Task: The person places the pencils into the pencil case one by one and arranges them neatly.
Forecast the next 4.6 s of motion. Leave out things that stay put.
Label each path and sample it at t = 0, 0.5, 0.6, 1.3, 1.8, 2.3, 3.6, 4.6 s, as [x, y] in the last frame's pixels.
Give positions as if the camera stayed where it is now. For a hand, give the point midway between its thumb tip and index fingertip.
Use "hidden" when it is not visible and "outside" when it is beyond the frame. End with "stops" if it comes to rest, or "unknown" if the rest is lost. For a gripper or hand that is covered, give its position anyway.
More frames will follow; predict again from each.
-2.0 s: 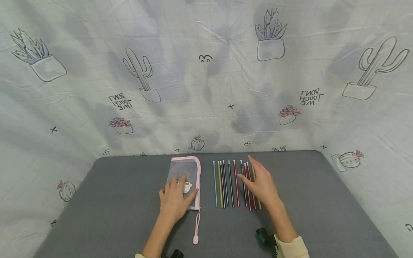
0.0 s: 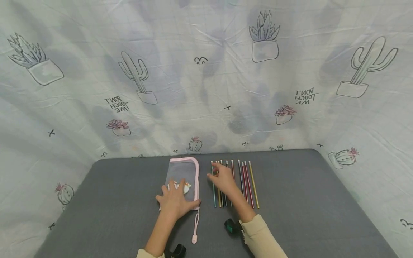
teal pencil: [214, 184] [212, 185] [210, 185] [209, 184] [209, 184] [209, 185] [202, 177] [197, 177]
right hand: [207, 171] [205, 174] [204, 175] [205, 178] [204, 177] [206, 177] [199, 169] [195, 170]

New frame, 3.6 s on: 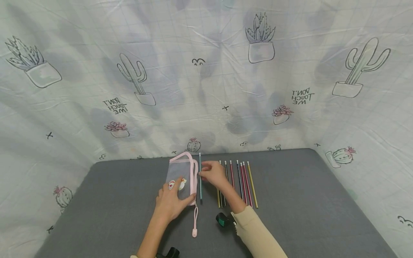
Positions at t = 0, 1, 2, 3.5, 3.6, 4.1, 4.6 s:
teal pencil: [201, 177] [196, 178] hidden [173, 182] stops
right hand: [198, 170] [193, 171] [190, 173] [209, 172] [210, 172] [208, 173] [208, 176]

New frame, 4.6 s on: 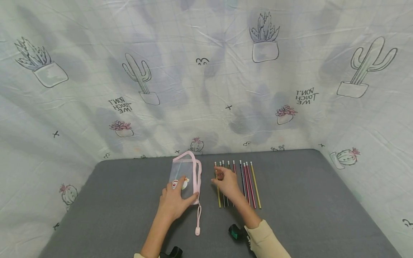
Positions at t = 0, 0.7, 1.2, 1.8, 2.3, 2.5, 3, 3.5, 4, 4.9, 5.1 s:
yellow pencil: [217, 185] [215, 185] [213, 185] [212, 185] [211, 185] [211, 185] [210, 183] [208, 179] [204, 177] [199, 177] [199, 178]
right hand: [211, 175] [209, 176] [208, 179] [207, 179] [207, 179] [207, 179] [207, 176] [205, 172] [201, 170] [197, 170] [196, 171]

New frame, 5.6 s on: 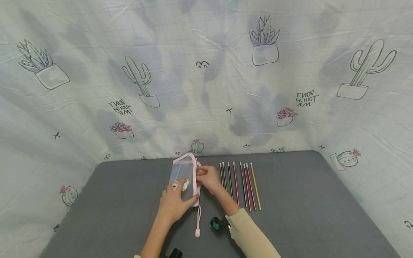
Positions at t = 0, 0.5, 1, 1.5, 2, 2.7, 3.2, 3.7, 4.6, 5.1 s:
black striped pencil: [223, 186] [223, 186] [223, 186] [223, 186] [223, 186] [223, 186] [220, 186] [219, 186] [214, 186] [214, 186]
right hand: [193, 174] [193, 175] [196, 175] [202, 175] [210, 174] [215, 175] [214, 176] [213, 178] [210, 182] [211, 182]

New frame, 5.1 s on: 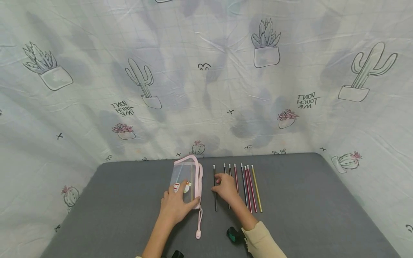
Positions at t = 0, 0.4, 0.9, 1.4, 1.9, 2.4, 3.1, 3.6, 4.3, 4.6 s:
black striped pencil: [215, 188] [214, 189] [214, 189] [214, 187] [212, 184] [206, 182] [201, 177] [198, 179] hidden hidden
right hand: [212, 184] [212, 184] [212, 184] [212, 182] [210, 181] [204, 177] [199, 173] [196, 176] [193, 178] [193, 179]

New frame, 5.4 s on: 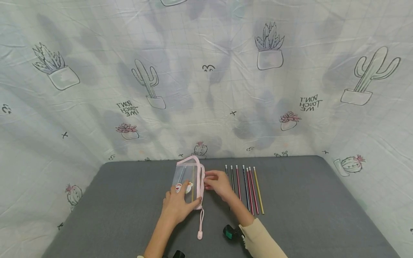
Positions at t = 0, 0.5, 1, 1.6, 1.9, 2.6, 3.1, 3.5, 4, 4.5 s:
right hand: [203, 179] [212, 177] [219, 174] [222, 176] [221, 179] stops

